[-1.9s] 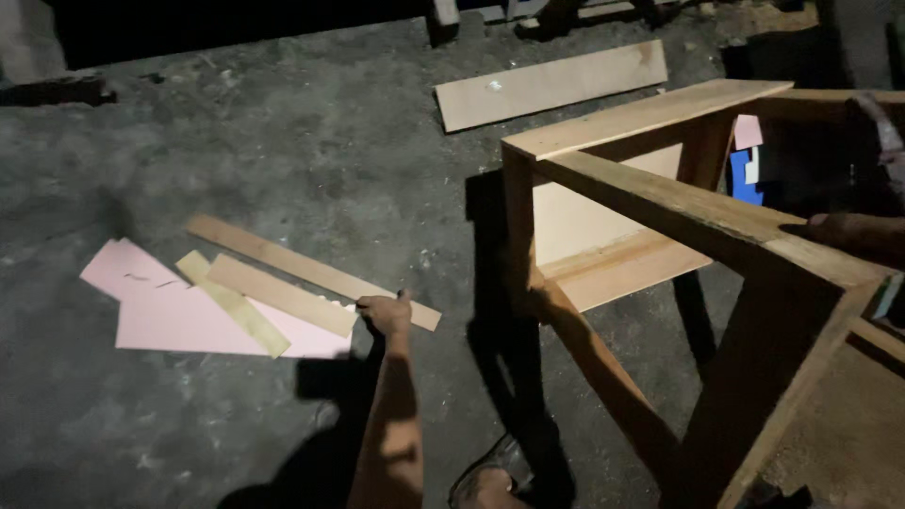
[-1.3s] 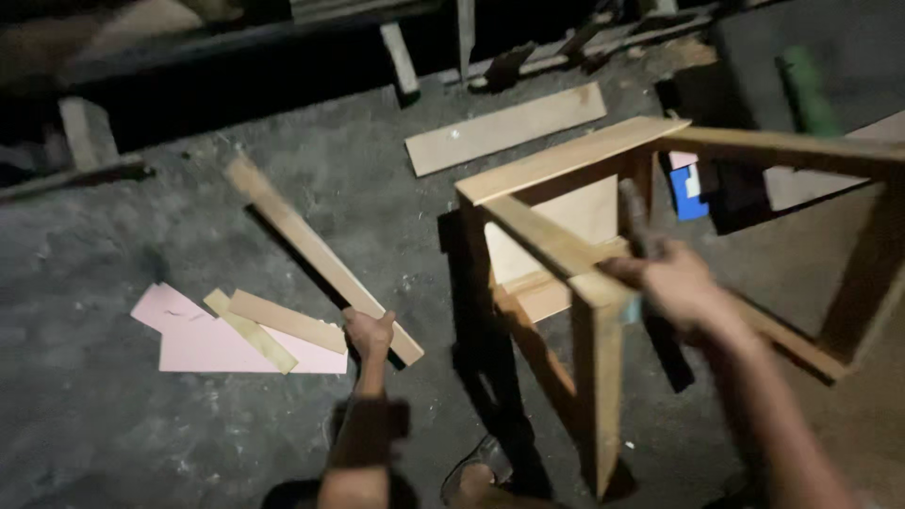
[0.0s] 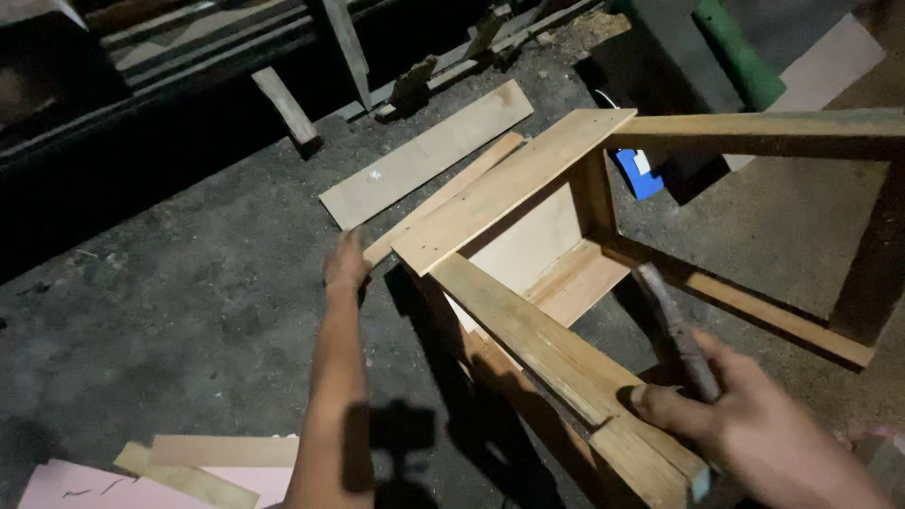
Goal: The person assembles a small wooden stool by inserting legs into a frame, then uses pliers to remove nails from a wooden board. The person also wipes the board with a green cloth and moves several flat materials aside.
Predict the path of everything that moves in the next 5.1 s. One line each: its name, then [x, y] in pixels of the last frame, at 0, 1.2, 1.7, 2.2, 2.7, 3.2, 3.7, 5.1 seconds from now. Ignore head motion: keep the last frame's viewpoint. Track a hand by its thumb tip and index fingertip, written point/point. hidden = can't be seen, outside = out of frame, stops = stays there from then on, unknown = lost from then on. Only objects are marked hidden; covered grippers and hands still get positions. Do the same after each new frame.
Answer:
small wooden stool: [594, 254] [559, 263] [549, 255] [518, 265] [510, 277] [515, 288] [513, 279] [501, 292]
metal pliers: [676, 328] [538, 294] [729, 161] [754, 117] [740, 119] [752, 123] [750, 130] [736, 131]
left hand: [367, 262]/[356, 225] [538, 395]/[471, 392] [534, 382]/[471, 386] [479, 389]/[419, 392] [453, 406]/[383, 413] [451, 414]/[386, 416] [485, 415]/[426, 421] [406, 330]/[399, 358]
right hand: [630, 389]/[655, 354] [514, 334]/[532, 348] [694, 195]/[718, 178] [720, 157]/[746, 142] [701, 155]/[740, 143] [710, 157]/[745, 146] [718, 167]/[749, 150] [731, 174]/[750, 189]

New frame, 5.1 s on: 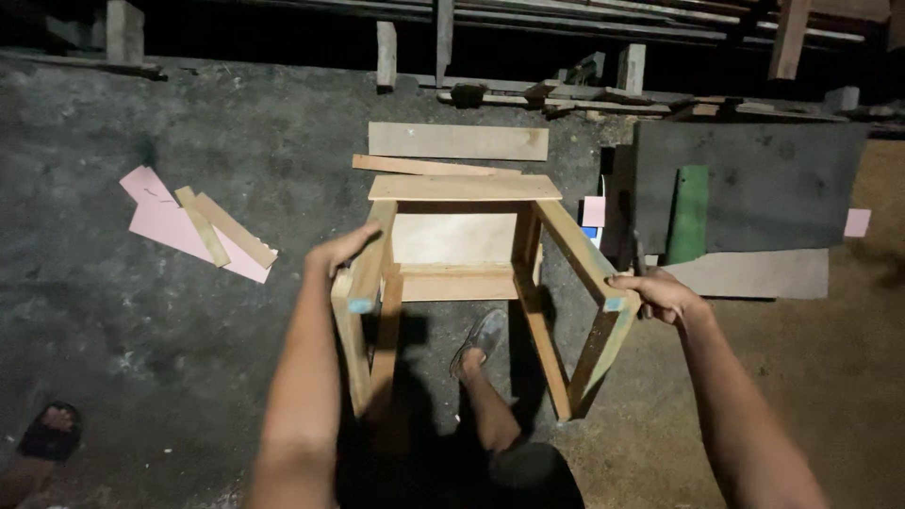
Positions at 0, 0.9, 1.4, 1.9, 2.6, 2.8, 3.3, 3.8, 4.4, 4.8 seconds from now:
small wooden stool: [470, 262] [457, 201] [455, 164] [455, 190] [468, 178] [479, 170] [485, 102] [492, 89] [479, 91] [473, 147]
metal pliers: [639, 262] [624, 259] [596, 258] [579, 268] [592, 159] [621, 166] [636, 143] [633, 151] [614, 191] [618, 203]
left hand: [380, 227]/[375, 242] [367, 251]/[340, 224] [372, 241]/[341, 207] [376, 254]/[360, 252] [348, 141]/[355, 159] [333, 147]/[346, 168] [326, 151]/[345, 141] [322, 154]/[336, 138] [333, 171]/[345, 161] [343, 212]/[351, 201]
right hand: [611, 281]/[625, 302] [593, 291]/[603, 268] [567, 280]/[577, 259] [557, 278]/[566, 291] [571, 174]/[575, 176] [597, 179]/[599, 175] [615, 153]/[615, 144] [603, 160]/[612, 131] [588, 192]/[587, 180] [576, 226]/[565, 249]

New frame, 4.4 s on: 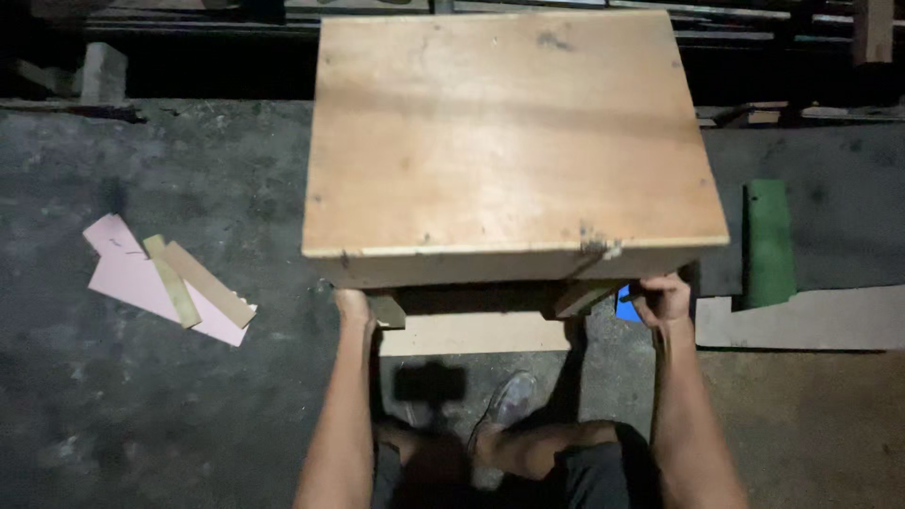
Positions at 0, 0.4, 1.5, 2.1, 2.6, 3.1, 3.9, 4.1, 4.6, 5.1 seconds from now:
small wooden stool: [506, 170] [498, 225] [544, 245] [586, 306] stops
metal pliers: [684, 274] [694, 289] [727, 339] [609, 470] [619, 439] [620, 450] [633, 438] [633, 431] [628, 443] [624, 457]
left hand: [340, 265]/[354, 254] [351, 313]/[360, 298] [373, 287]/[354, 296] [587, 490]/[569, 463] [611, 465]/[626, 472] [625, 479]/[637, 489] [522, 437]/[532, 368] stops
right hand: [650, 277]/[646, 262] [635, 317]/[625, 346] [690, 338]/[702, 357] [633, 486]/[617, 470] [621, 419]/[624, 455] [597, 430]/[604, 438] [623, 425]/[624, 448] [615, 410]/[618, 434] [621, 445]/[616, 454] [624, 451]/[620, 453]

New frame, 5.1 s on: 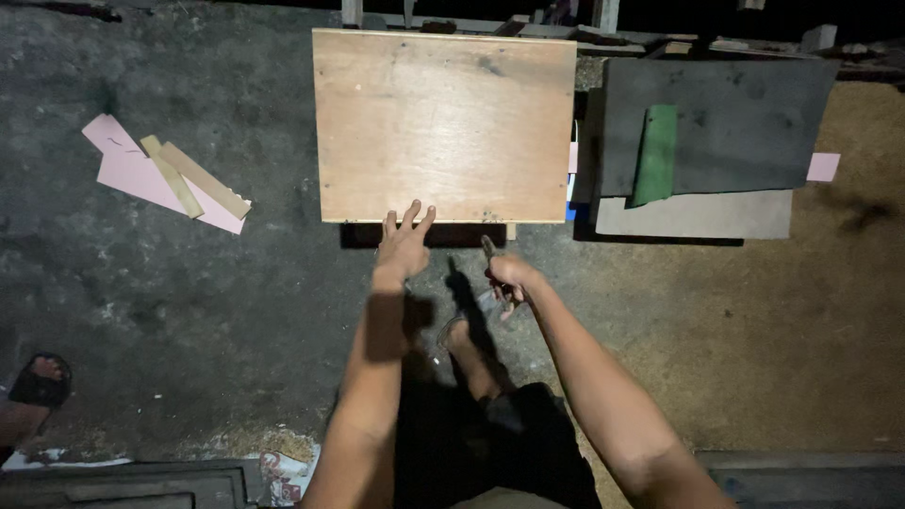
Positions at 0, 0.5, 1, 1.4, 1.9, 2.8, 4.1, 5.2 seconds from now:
metal pliers: [495, 271] [504, 259] [441, 278] [380, 262] [408, 288] [553, 275] [579, 141] [419, 122]
green cloth sheet: [655, 154] [655, 154] [655, 154] [655, 154] [655, 154] [655, 154] [650, 150] [437, 198]
left hand: [421, 255]/[434, 208] [420, 257]/[430, 210] [374, 234]/[378, 205] [330, 253]/[350, 218] [342, 245]/[361, 209] [536, 270]/[536, 265] [582, 149]/[570, 165] [432, 197]/[424, 164]
right hand: [494, 266]/[494, 271] [496, 258]/[495, 267] [438, 280]/[435, 284] [371, 258]/[372, 274] [406, 279]/[409, 290] [553, 293]/[534, 249] [665, 147]/[673, 150] [476, 131]/[471, 123]

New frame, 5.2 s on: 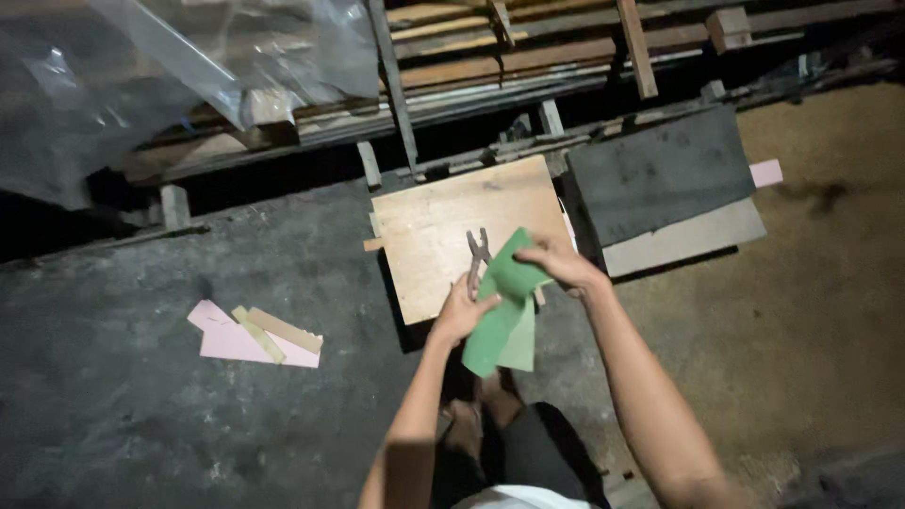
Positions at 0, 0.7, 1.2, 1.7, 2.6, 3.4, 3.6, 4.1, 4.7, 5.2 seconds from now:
metal pliers: [478, 257] [417, 273] [375, 269] [357, 272] [379, 298] [392, 297] [391, 302] [349, 315] [367, 286] [338, 263]
green cloth sheet: [506, 300] [546, 252] [394, 234] [437, 187] [422, 312] [492, 287] [440, 315] [446, 260] [605, 208] [470, 218]
left hand: [501, 300]/[486, 281] [412, 275]/[412, 288] [373, 288]/[371, 275] [347, 276]/[358, 285] [365, 289]/[374, 300] [387, 300]/[393, 307] [383, 303]/[390, 310] [344, 322]/[350, 327] [361, 289]/[367, 293] [334, 273]/[344, 284]
right hand: [521, 254]/[512, 249] [549, 264]/[556, 242] [427, 254]/[412, 247] [440, 215]/[443, 209] [411, 317]/[412, 311] [486, 293]/[486, 292] [459, 306]/[452, 297] [460, 283]/[458, 274] [585, 228]/[591, 223] [477, 227]/[480, 220]

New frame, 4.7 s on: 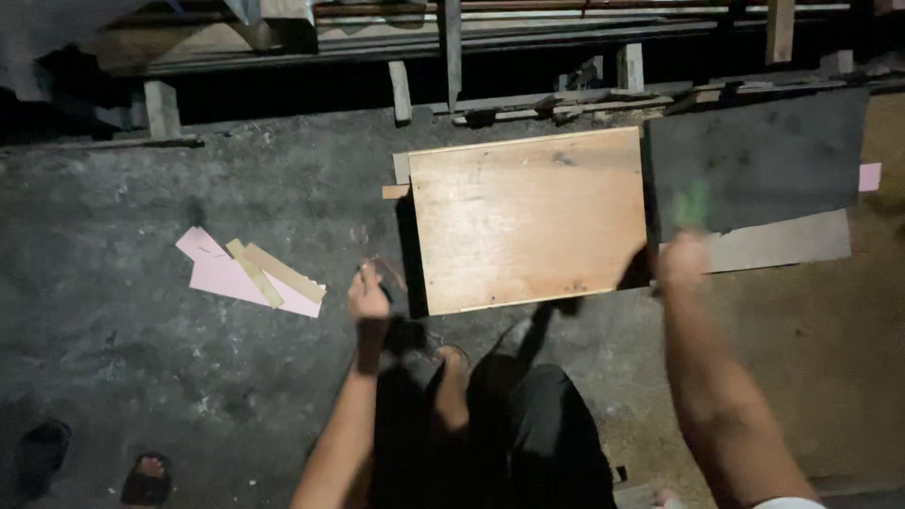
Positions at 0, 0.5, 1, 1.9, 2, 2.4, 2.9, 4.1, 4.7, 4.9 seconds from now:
metal pliers: [373, 262] [341, 231] [317, 224] [356, 228] [347, 227] [343, 235] [343, 241] [505, 299] [499, 271] [510, 266]
green cloth sheet: [690, 215] [512, 193] [427, 187] [569, 167] [471, 154] [577, 155] [439, 186] [608, 295] [656, 285] [652, 269]
left hand: [366, 267]/[373, 268] [334, 245]/[347, 256] [307, 229]/[319, 239] [345, 239]/[358, 251] [338, 234]/[352, 246] [337, 250]/[347, 257] [333, 249]/[348, 259] [504, 317]/[513, 321] [493, 308]/[493, 279] [501, 303]/[501, 270]
right hand: [653, 230]/[662, 225] [518, 204]/[523, 195] [422, 194]/[418, 184] [533, 175]/[532, 171] [473, 177]/[468, 169] [547, 175]/[548, 164] [431, 223]/[422, 211] [648, 287]/[638, 264] [750, 268]/[715, 256] [745, 239]/[725, 254]

